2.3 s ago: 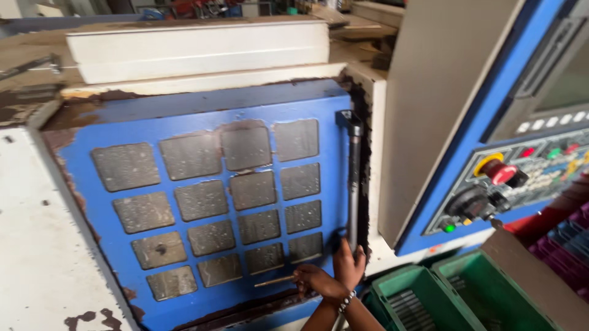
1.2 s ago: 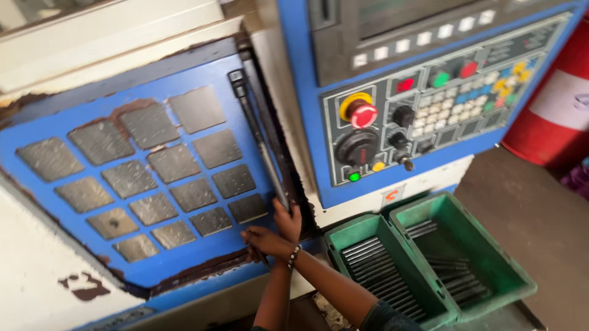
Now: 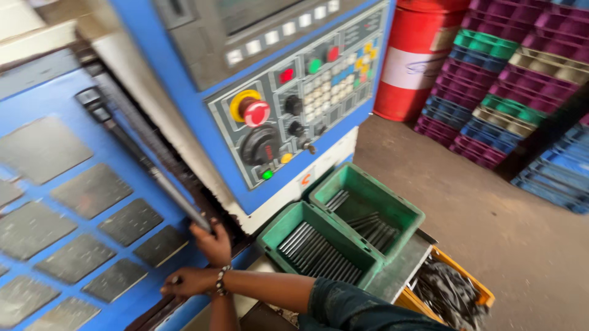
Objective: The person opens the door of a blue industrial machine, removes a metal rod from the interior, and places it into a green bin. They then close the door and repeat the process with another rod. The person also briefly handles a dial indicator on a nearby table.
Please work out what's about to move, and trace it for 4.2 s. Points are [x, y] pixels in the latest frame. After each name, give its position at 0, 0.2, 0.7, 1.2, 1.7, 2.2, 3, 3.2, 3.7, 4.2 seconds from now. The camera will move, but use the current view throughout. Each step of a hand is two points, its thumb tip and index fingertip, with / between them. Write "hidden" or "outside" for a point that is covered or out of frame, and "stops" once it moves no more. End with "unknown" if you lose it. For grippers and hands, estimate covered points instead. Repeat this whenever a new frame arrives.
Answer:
blue sliding machine door with window grid: [51, 221] outside [8, 258] [23, 257] [47, 235] [48, 230] [58, 224] [58, 223] [63, 226] [65, 226]
metal rod: [175, 283] [171, 291] [179, 289] [179, 298] [183, 298] [184, 294] [190, 287] [190, 285] [187, 287] [184, 290]
left hand: [214, 219]/[199, 216] [211, 222]/[195, 220] [214, 220]/[201, 217] [217, 222]/[203, 220] [225, 221]/[206, 217] [229, 221]/[212, 215] [233, 218]/[214, 212] [233, 216]/[214, 210] [233, 213]/[218, 210] [236, 212]/[219, 208]
right hand: [158, 292]/[162, 297] [157, 299]/[169, 302] [166, 300]/[174, 301] [162, 311]/[173, 309] [163, 310]/[172, 308] [160, 303]/[171, 303] [167, 289]/[172, 290] [168, 287]/[174, 288] [164, 292]/[170, 292] [160, 295]/[170, 297]

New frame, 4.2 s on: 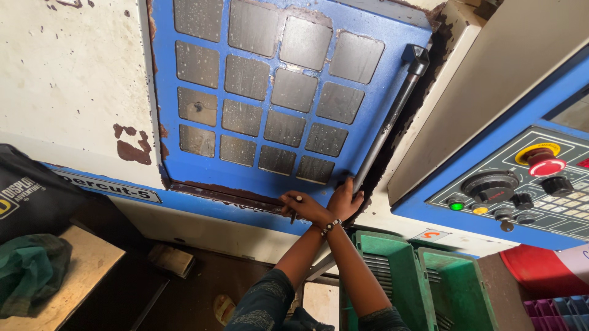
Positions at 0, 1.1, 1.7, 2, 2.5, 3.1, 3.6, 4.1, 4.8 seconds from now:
metal rod: [295, 209] [295, 210] [294, 211] [294, 211] [294, 210] [294, 210] [293, 208] [292, 208] [279, 201]
left hand: [363, 194]/[353, 180] [361, 193]/[351, 179] [360, 192]/[350, 178] [360, 192]/[350, 178] [359, 193]/[350, 180] [358, 192]/[350, 181] [355, 190]/[347, 181] [350, 189]/[342, 177] [347, 197]/[344, 185]
right hand: [283, 197]/[282, 204] [283, 198]/[282, 204] [283, 199]/[281, 205] [283, 199]/[281, 204] [282, 198]/[280, 204] [282, 199]/[280, 205] [280, 199]/[279, 205] [279, 200]/[279, 205] [266, 191]/[268, 196]

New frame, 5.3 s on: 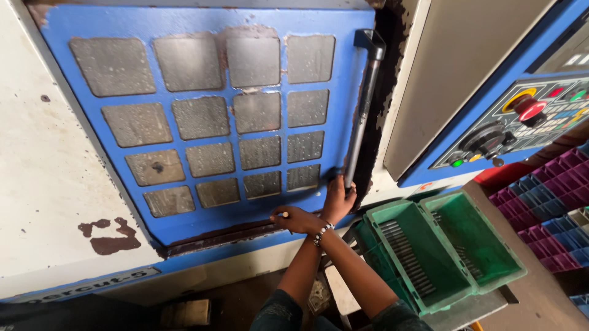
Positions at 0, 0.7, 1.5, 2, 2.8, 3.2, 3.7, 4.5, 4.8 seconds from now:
blue sliding machine door with window grid: [234, 135] [181, 134] [171, 142] [180, 136] [161, 136] [155, 134] [171, 135] [202, 144] [205, 143]
metal rod: [287, 221] [260, 251] [268, 261] [262, 267] [256, 266] [266, 270] [278, 268] [292, 259] [284, 249]
left hand: [354, 191]/[350, 183] [319, 185]/[311, 179] [304, 190]/[294, 186] [319, 193]/[306, 183] [307, 190]/[293, 181] [297, 185]/[284, 183] [300, 181]/[286, 180] [339, 186]/[327, 177] [342, 185]/[331, 179]
right hand: [272, 220]/[274, 220] [251, 258]/[256, 251] [260, 271]/[260, 261] [251, 274]/[255, 260] [248, 274]/[257, 262] [263, 281]/[267, 267] [278, 279]/[279, 265] [286, 268]/[289, 256] [278, 257]/[284, 247]

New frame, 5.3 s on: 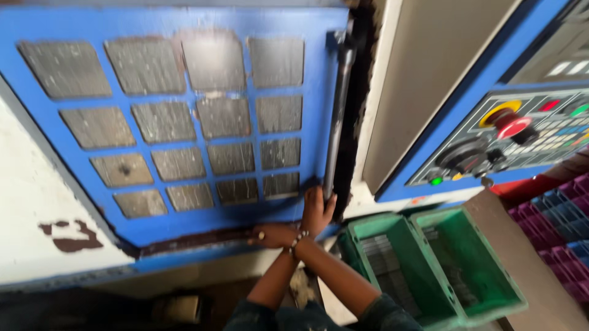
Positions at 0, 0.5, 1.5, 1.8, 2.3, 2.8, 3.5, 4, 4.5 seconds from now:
blue sliding machine door with window grid: [201, 140] [215, 164] [209, 157] [212, 159] [209, 157] [190, 133] [179, 144] [178, 134] [167, 133]
metal rod: [261, 235] [272, 232] [272, 230] [272, 228] [271, 225] [268, 236] [265, 248] stops
left hand: [336, 198]/[324, 188] [334, 190]/[323, 180] [327, 189]/[317, 174] [330, 188]/[320, 175] [330, 189]/[319, 175] [323, 186]/[311, 176] [318, 194]/[301, 182] stops
right hand: [248, 244]/[253, 238] [259, 240]/[260, 227] [259, 237]/[262, 228] [258, 234]/[259, 224] [258, 229]/[259, 223] [258, 243]/[260, 232] [259, 256]/[262, 244] [260, 259]/[264, 249] [259, 261]/[266, 253]

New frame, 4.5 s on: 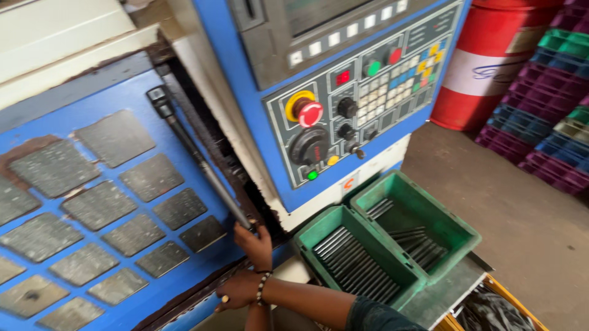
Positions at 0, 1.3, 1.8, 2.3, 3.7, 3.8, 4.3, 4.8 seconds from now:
blue sliding machine door with window grid: [74, 225] [87, 216] [86, 218] [81, 220] [91, 220] [93, 221] [110, 220] [118, 219]
left hand: [261, 226]/[237, 221] [259, 228]/[237, 220] [258, 227]/[239, 219] [257, 228]/[235, 221] [258, 228]/[239, 220] [258, 227]/[240, 220] [261, 231]/[246, 222] [266, 232]/[250, 221]
right hand: [218, 314]/[227, 301] [211, 315]/[217, 303] stops

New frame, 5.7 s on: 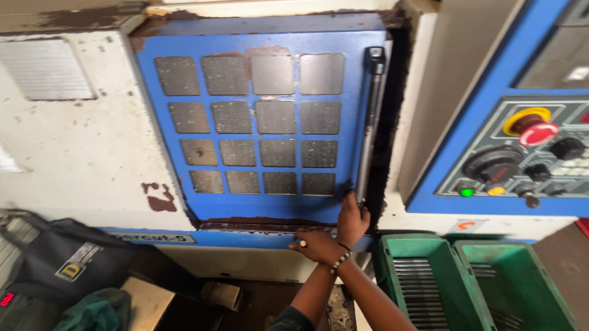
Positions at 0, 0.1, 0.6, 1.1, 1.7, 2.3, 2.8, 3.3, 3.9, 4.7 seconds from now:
blue sliding machine door with window grid: [255, 135] [253, 135] [240, 144] [244, 141] [246, 144] [244, 144] [240, 144] [235, 147] [232, 147] [239, 142]
metal rod: [303, 244] [303, 244] [299, 246] [296, 251] [296, 251] [295, 252] [295, 252] [294, 255] [292, 262] [292, 258]
left hand: [365, 208]/[353, 190] [364, 207]/[352, 190] [358, 206]/[343, 189] [358, 209]/[344, 192] [357, 206]/[342, 188] [357, 206]/[342, 187] [356, 208]/[342, 191] stops
right hand: [291, 248]/[295, 240] [291, 249]/[294, 244] [304, 255]/[298, 247] [302, 255]/[297, 252] [300, 257]/[297, 252] [300, 257]/[297, 253] [301, 258]/[298, 253] [301, 261]/[296, 256] [297, 268]/[292, 260] [300, 261]/[294, 255]

